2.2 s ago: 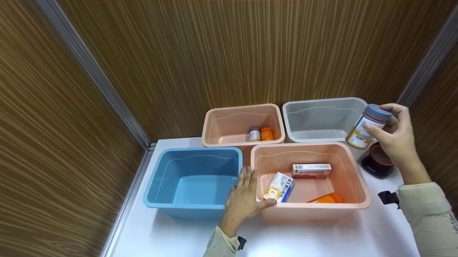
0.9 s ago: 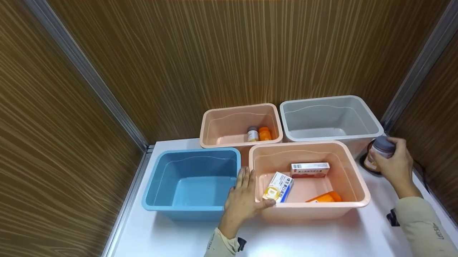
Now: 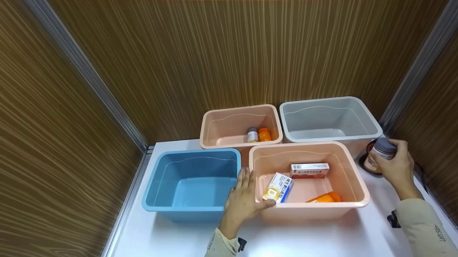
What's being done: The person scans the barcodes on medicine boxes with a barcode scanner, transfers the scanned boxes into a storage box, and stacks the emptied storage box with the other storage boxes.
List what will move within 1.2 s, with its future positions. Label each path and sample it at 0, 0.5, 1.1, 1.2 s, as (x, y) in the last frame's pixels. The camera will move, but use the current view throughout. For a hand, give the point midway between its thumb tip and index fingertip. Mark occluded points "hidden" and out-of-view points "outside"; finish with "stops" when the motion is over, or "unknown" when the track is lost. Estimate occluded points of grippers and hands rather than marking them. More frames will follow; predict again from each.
grey-capped supplement bottle with white and yellow label: (380, 154) (377, 140) (318, 119) (307, 114)
right hand: (385, 144) (382, 128) (319, 103) (308, 100)

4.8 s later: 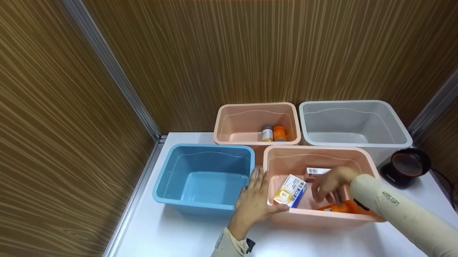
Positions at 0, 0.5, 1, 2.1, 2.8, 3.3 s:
orange medicine bottle: (339, 208) (332, 202) (334, 205) (309, 172) (315, 136) hidden
right hand: (320, 198) (314, 189) (327, 205) (307, 164) (321, 121) unknown

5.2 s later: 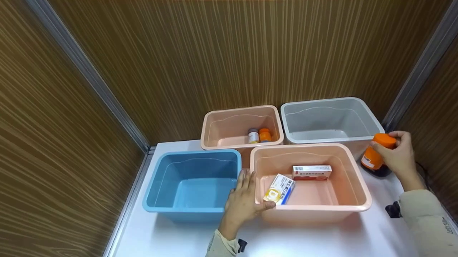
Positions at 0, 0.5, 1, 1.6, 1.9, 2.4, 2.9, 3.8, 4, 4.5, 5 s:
orange medicine bottle: (377, 152) (376, 152) (373, 162) (378, 160) (388, 160) (398, 159) (379, 157) (379, 159) (379, 158) (366, 143) (336, 130)
right hand: (384, 136) (382, 138) (378, 149) (384, 145) (393, 142) (408, 137) (386, 139) (384, 140) (385, 138) (370, 124) (335, 112)

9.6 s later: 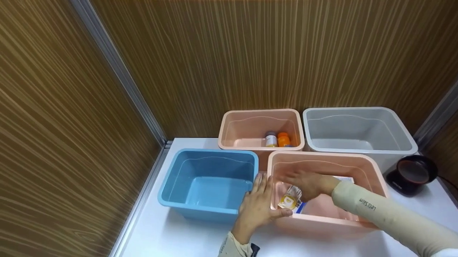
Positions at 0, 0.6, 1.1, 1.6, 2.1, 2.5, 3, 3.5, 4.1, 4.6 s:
white, yellow and blue vitamin D box: (293, 200) (291, 202) (292, 201) (289, 189) (303, 171) (317, 164) (328, 161) (337, 164) (380, 172) (402, 193)
right hand: (292, 188) (291, 198) (290, 202) (291, 190) (305, 173) (318, 161) (328, 153) (336, 167) (378, 170) (399, 172)

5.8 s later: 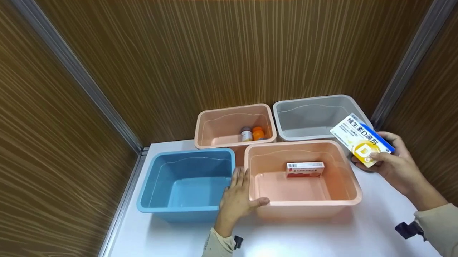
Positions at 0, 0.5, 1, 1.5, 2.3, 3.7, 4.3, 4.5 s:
white, yellow and blue vitamin D box: (362, 140) (363, 140) (375, 133) (375, 140) (371, 148) (368, 167) (368, 133) (363, 125)
right hand: (377, 142) (387, 132) (390, 135) (386, 137) (372, 147) (364, 167) (368, 133) (363, 123)

